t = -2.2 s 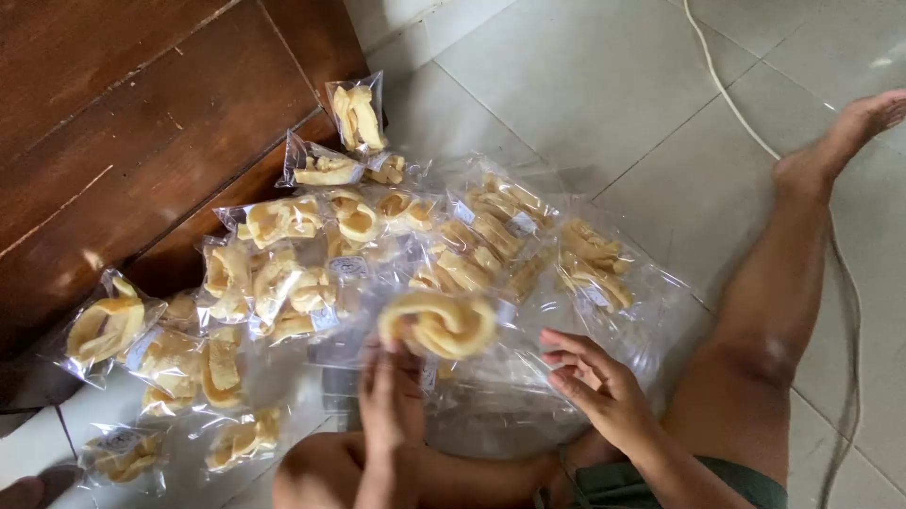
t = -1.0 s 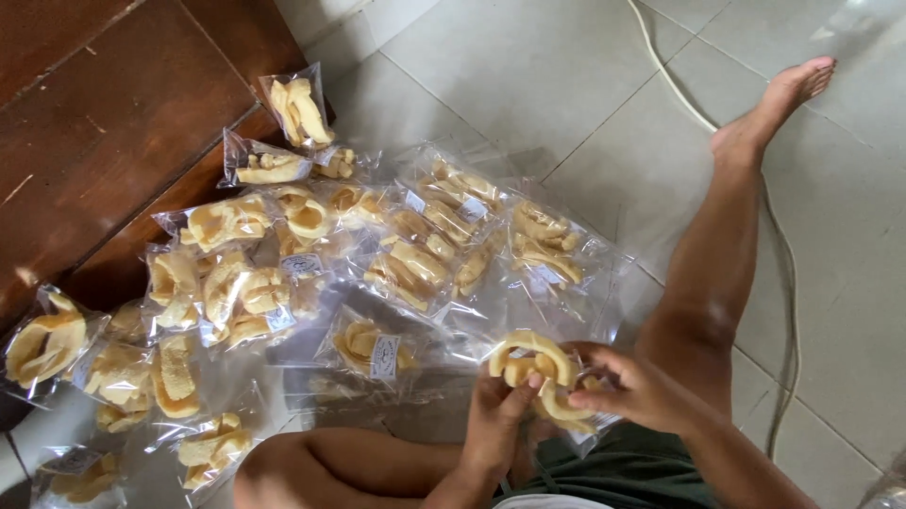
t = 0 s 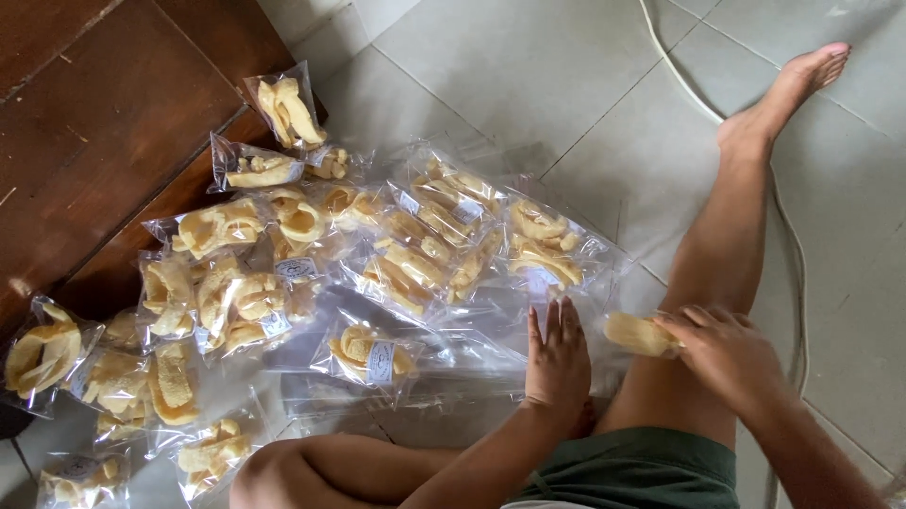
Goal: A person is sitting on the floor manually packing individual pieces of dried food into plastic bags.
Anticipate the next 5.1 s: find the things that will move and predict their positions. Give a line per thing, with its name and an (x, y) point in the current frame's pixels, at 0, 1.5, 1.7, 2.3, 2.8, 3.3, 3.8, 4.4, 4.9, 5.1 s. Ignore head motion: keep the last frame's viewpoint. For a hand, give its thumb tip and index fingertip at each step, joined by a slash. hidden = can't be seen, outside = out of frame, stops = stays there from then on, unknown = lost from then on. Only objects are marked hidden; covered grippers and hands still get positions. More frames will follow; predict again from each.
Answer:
small clear packet of curled yellow crackers: (644, 335) (524, 278) (525, 277) (527, 279) (530, 279) (521, 278) stops
small clear packet of folded yellow crackers: (368, 355) (368, 355) (368, 355) (368, 355) (368, 355) (368, 355) (368, 355) (377, 341) (367, 348) (421, 387)
left hand: (574, 353)/(567, 311) (598, 372)/(593, 325) (592, 369)/(592, 326) (596, 372)/(596, 327) (598, 375)/(598, 329) (581, 386)/(588, 342) (309, 353)/(289, 337) (299, 348)/(283, 339) (357, 349)/(339, 318) (398, 388)/(385, 339)
right hand: (687, 349)/(664, 315) (536, 308)/(544, 265) (536, 302)/(547, 267) (545, 311)/(540, 296) (554, 299)/(567, 272) (578, 298)/(596, 271) (530, 272)/(526, 258) (398, 369)/(377, 319) (384, 388)/(390, 310) (470, 347)/(455, 307)

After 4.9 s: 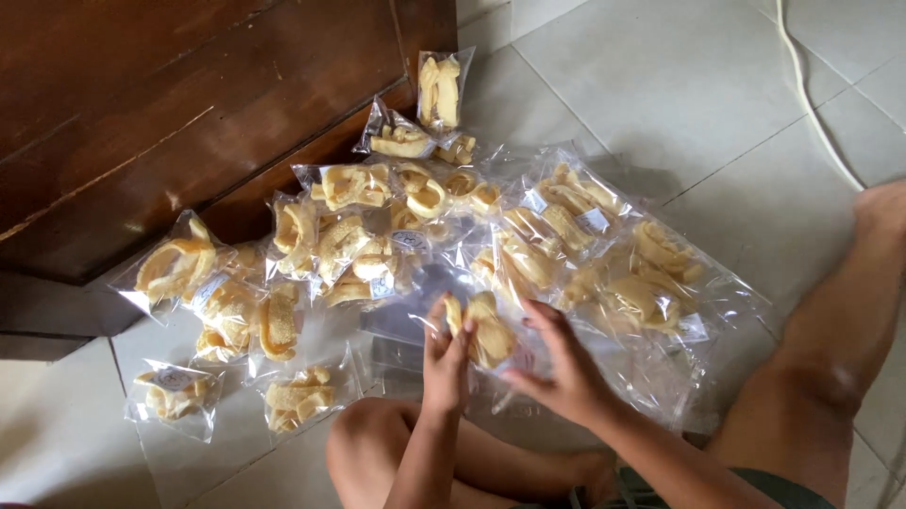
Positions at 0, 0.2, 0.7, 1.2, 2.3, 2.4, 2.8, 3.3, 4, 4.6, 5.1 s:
small clear packet of folded yellow crackers: (483, 331) (536, 381) (601, 404) (618, 397) (647, 392) (645, 390) (631, 351) (624, 347) (476, 362) (453, 358) (440, 360)
left hand: (468, 330)/(450, 296) (518, 375)/(504, 327) (606, 469)/(554, 360) (611, 462)/(596, 404) (614, 463)/(595, 395) (611, 461)/(593, 393) (575, 408)/(552, 348) (556, 389)/(544, 346) (412, 352)/(463, 331) (406, 345)/(433, 315) (385, 351)/(429, 324)
right hand: (503, 372)/(522, 299) (602, 353)/(593, 311) (653, 333)/(614, 317) (751, 345)/(753, 312) (658, 318)/(668, 312) (663, 316)/(669, 311) (716, 280)/(714, 281) (697, 276)/(693, 273) (484, 450)/(491, 439) (404, 258)/(421, 242) (404, 283)/(392, 264)

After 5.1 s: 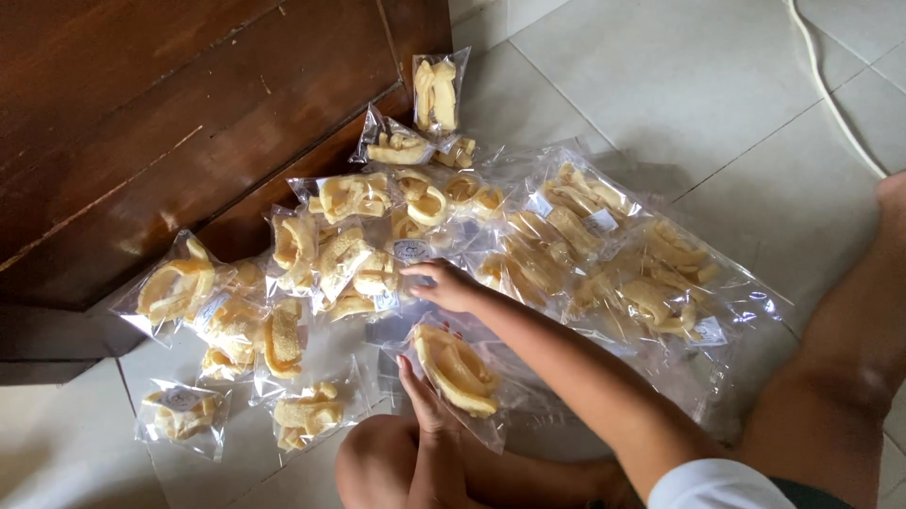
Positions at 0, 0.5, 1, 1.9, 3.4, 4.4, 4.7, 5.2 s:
small clear packet of folded yellow crackers: (454, 369) (456, 364) (462, 361) (555, 365) (511, 342) (494, 341) stops
small clear packet of broad yellow crackers: (377, 273) (438, 256) (588, 316) (592, 338) (528, 304) (677, 430) (684, 432) (665, 431)
large clear plastic bag of cracker packets: (614, 280) (614, 280) (614, 280) (614, 280) (608, 262) (635, 274) stops
left hand: (398, 362)/(441, 331) (401, 349)/(430, 325) (413, 334)/(428, 342) (552, 354)/(536, 369) (515, 311)/(498, 310) (614, 420)/(629, 372) (614, 412)/(627, 371) (599, 396)/(607, 374)
right hand: (413, 289)/(400, 270) (473, 262)/(483, 250) (673, 318)/(682, 312) (684, 382)/(683, 367) (727, 371)/(723, 359) (641, 465)/(645, 451) (658, 496)/(669, 481) (730, 451)/(747, 445)

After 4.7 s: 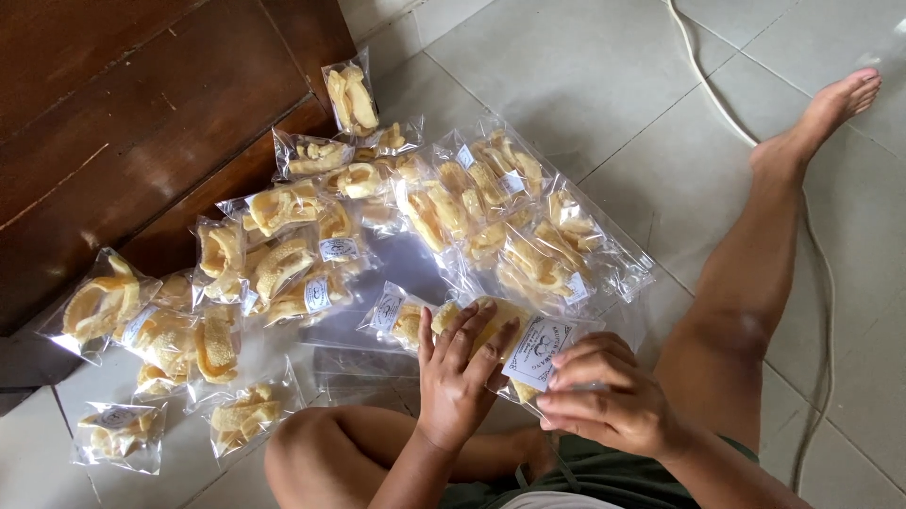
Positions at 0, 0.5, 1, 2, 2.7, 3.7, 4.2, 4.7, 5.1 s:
small clear packet of broad yellow crackers: (510, 344) (503, 350) (585, 390) (600, 327) (535, 275) (522, 270) (523, 263) (523, 264) (526, 276)
left hand: (513, 363)/(513, 322) (498, 351)/(497, 328) (548, 404)/(565, 381) (550, 343)/(551, 307) (556, 355)/(562, 313) (555, 353)/(560, 312) (554, 357)/(562, 318) (555, 363)/(567, 323) (425, 308)/(391, 289)
right hand: (541, 423)/(544, 406) (604, 379)/(613, 369) (626, 409)/(608, 365) (640, 358)/(621, 328) (537, 307)/(540, 279) (512, 318)/(500, 292) (493, 280)/(505, 248) (519, 304)/(496, 282) (574, 344)/(556, 318)

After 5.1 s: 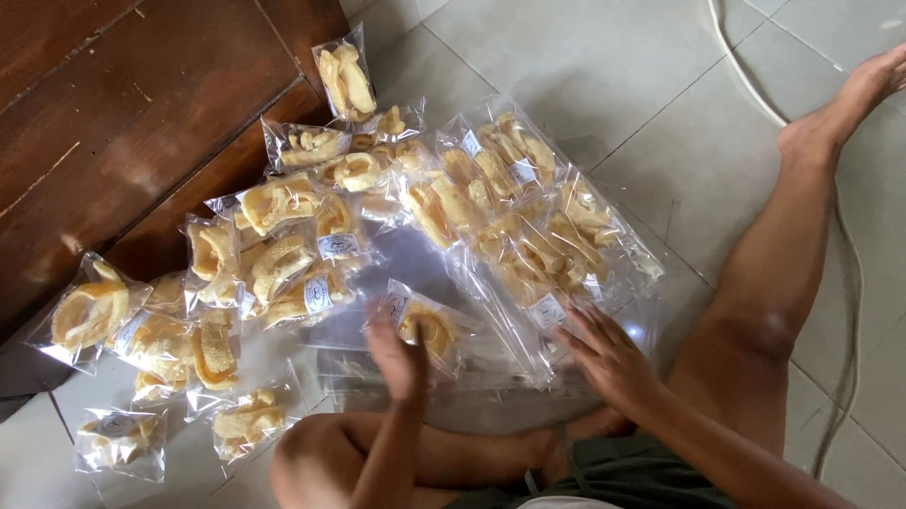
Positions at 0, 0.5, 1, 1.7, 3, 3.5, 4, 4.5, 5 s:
small clear packet of folded yellow crackers: (425, 329) (426, 329) (400, 322) (498, 394) (524, 421) (504, 428) (461, 396) (383, 377) (377, 368)
left hand: (420, 315)/(383, 299) (376, 323)/(381, 328) (354, 327)/(357, 328) (487, 423)/(482, 411) (503, 428)/(502, 425) (516, 443)/(523, 424) (400, 389)/(442, 366) (348, 362)/(374, 344) (344, 360)/(365, 342)
right hand: (579, 351)/(559, 325) (612, 364)/(600, 337) (569, 387)/(557, 362) (551, 408)/(527, 357) (549, 436)/(538, 360) (538, 453)/(524, 401) (491, 450)/(477, 397) (492, 426)/(469, 384) (409, 375)/(395, 349)

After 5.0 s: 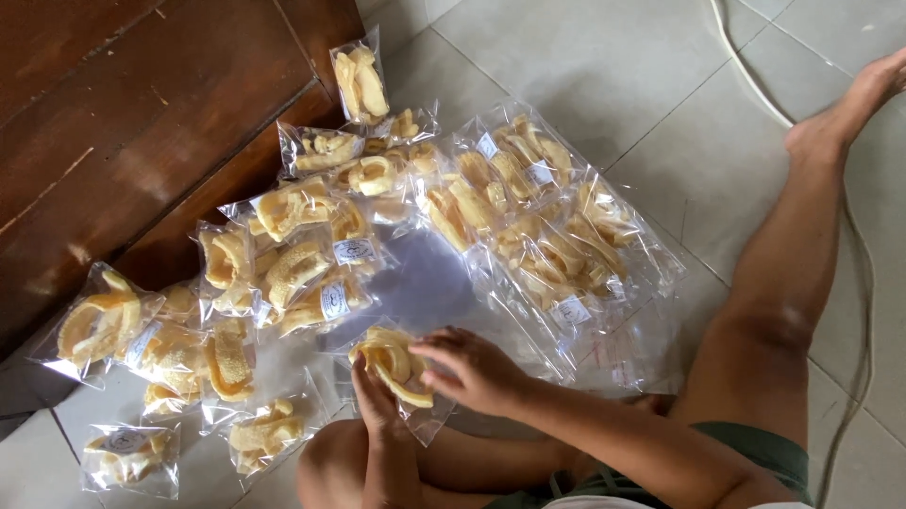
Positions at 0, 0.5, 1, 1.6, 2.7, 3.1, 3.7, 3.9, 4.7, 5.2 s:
small clear packet of folded yellow crackers: (395, 368) (417, 364) (398, 366) (411, 350) (396, 380) stops
small labelled packet of yellow cracker strips: (317, 305) (317, 305) (317, 305) (312, 302) (545, 405) (543, 408) (555, 413) (563, 423) (581, 396) (581, 389)
left hand: (357, 360)/(377, 342) (379, 352)/(404, 342) (359, 345)/(361, 351) (367, 351)/(359, 353) (536, 410)/(462, 329) (563, 450)/(512, 366) (553, 463)/(538, 391) (520, 424)/(541, 397) (577, 420)/(526, 343) (589, 439)/(542, 355)
right hand: (429, 373)/(415, 347) (446, 417)/(439, 372) (423, 345)/(412, 324) (371, 319)/(361, 296) outside (870, 145)/(897, 61) (856, 153)/(896, 54) outside outside outside

